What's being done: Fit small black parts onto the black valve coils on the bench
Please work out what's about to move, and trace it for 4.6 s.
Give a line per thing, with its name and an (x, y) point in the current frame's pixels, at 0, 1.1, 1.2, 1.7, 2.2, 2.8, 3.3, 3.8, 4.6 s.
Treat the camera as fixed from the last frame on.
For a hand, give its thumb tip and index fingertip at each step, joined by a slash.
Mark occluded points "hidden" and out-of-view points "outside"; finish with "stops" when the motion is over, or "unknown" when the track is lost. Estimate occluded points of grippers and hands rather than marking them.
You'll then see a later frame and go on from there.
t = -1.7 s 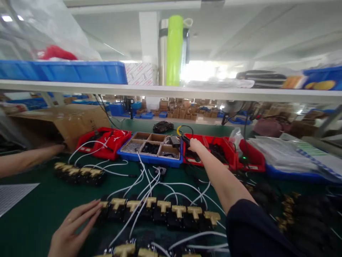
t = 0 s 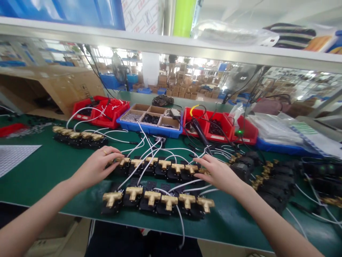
black valve with brass tee: (133, 196) (133, 196) (133, 196) (133, 196) (133, 196) (133, 196) (133, 196) (133, 196) (131, 186)
black valve with brass tee: (168, 204) (168, 204) (168, 204) (168, 204) (168, 204) (168, 204) (168, 204) (168, 204) (172, 195)
black valve with brass tee: (186, 204) (186, 204) (186, 204) (186, 204) (186, 204) (186, 204) (186, 204) (186, 204) (187, 194)
black valve with brass tee: (106, 167) (106, 167) (106, 167) (106, 167) (106, 168) (110, 166) (117, 154) (114, 150) (114, 150)
black valve with brass tee: (122, 166) hidden hidden (122, 166) (122, 166) (122, 163) (129, 152) (126, 148) (126, 148)
black valve with brass tee: (136, 167) (136, 167) (136, 167) (136, 167) (136, 167) (134, 162) (139, 151) (139, 147) (139, 147)
black valve with brass tee: (150, 166) (150, 166) (150, 166) (150, 166) (151, 166) (148, 163) (153, 151) (151, 146) (151, 146)
black valve with brass tee: (163, 168) (163, 160) (162, 158) (162, 146) stops
black valve with brass tee: (176, 171) (174, 163) (174, 161) (174, 149) stops
black valve with brass tee: (190, 172) (186, 163) (186, 160) (185, 154) stops
black valve with brass tee: (204, 174) (197, 164) (197, 163) (195, 158) (198, 154) stops
left hand: (120, 162)/(124, 159) (173, 149)/(172, 152) (174, 148)/(172, 149) (146, 138)/(147, 137) (109, 171)/(115, 158) (129, 151)/(132, 150) (135, 140)/(133, 142) (106, 160)/(111, 156) (168, 193)/(167, 189)
right hand: (196, 173)/(194, 161) (179, 154)/(181, 155) (178, 151)/(181, 152) (183, 143)/(184, 139) (153, 174)/(153, 157) (136, 155)/(140, 152) (140, 143)/(144, 143) (159, 141)/(156, 140) (184, 198)/(182, 185)

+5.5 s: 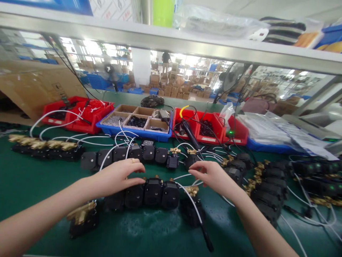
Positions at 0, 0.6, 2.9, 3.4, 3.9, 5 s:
black valve with brass tee: (84, 218) (84, 218) hidden hidden (84, 217) (100, 196)
black valve with brass tee: (191, 207) (191, 207) (191, 211) (191, 191) (189, 189) (188, 206)
left hand: (142, 181)/(143, 177) (109, 211)/(125, 192) unknown
right hand: (189, 171)/(189, 174) (192, 171)/(189, 159) (189, 227)/(184, 198) (184, 182)/(185, 186) (186, 199)/(189, 177) (192, 219)/(189, 198)

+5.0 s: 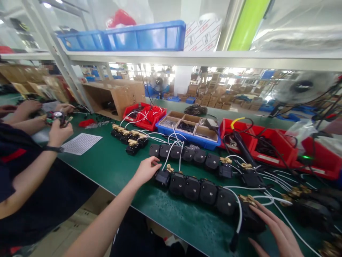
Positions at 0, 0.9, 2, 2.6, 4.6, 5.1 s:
black valve with brass tee: (163, 176) (164, 178) (165, 176) (168, 179) (167, 188) (167, 188)
black valve with brass tee: (177, 183) (177, 183) (181, 182) (186, 185) (183, 188) (183, 188)
black valve with brass tee: (192, 188) (192, 188) (197, 188) (204, 192) (201, 194) (201, 194)
black valve with brass tee: (250, 216) (248, 212) (258, 212) stops
left hand: (162, 163)/(162, 163) (169, 184)/(169, 166) (179, 186)/(186, 172) (186, 193)/(190, 171) unknown
right hand: (253, 231)/(251, 208) (244, 223)/(246, 195) (201, 201)/(195, 176) (212, 208)/(208, 177) (190, 148)/(190, 145) (200, 142)/(200, 143)

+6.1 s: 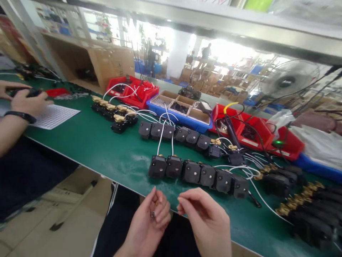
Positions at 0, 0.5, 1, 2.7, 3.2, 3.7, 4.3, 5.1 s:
handful of small black parts: (153, 216) (156, 207) hidden hidden hidden hidden hidden (142, 170)
left hand: (158, 188)/(159, 200) (163, 188)/(165, 188) unknown
right hand: (180, 198)/(178, 203) (172, 188)/(163, 191) (222, 127)/(221, 130) (173, 105)/(176, 105) (145, 164)/(149, 175) (153, 217)/(148, 221) (172, 194)/(168, 192) (164, 183)/(160, 179)

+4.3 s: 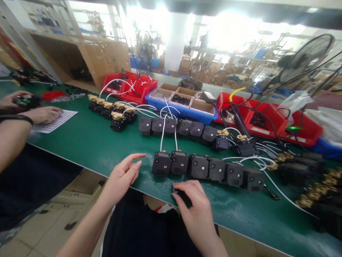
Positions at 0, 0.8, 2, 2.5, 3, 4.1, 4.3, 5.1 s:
black valve with brass tee: (161, 163) (162, 164) (159, 162) (151, 161) stops
handful of small black parts: hidden (144, 169) (144, 171) (127, 175) hidden hidden hidden hidden
left hand: (143, 161)/(145, 161) (155, 173)/(161, 149) (155, 173)/(160, 152) (143, 173)/(143, 159) (159, 181)/(165, 199) (173, 158)/(183, 153) stops
right hand: (178, 192)/(174, 190) (169, 181)/(164, 177) (154, 164)/(156, 166) (154, 169)/(155, 157) (157, 207)/(151, 216) (176, 160)/(173, 155) (177, 159)/(175, 155) (175, 159)/(173, 163)

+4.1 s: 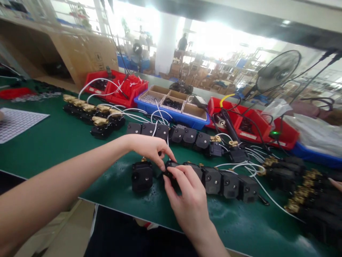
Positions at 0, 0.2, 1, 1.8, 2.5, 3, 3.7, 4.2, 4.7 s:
left hand: (166, 173)/(176, 165) (168, 174)/(176, 166) (168, 172)/(175, 166) (171, 172)/(173, 166) (174, 177)/(170, 169) (169, 167)/(172, 168) (169, 165)/(171, 169) (171, 164)/(171, 167) (206, 170)/(188, 195)
right hand: (170, 176)/(166, 170) (171, 175)/(169, 170) (169, 175)/(167, 179) (169, 176)/(169, 182) (168, 176)/(171, 176) (170, 178)/(165, 175) (169, 178)/(168, 180) (167, 177)/(169, 179) (184, 212)/(170, 205)

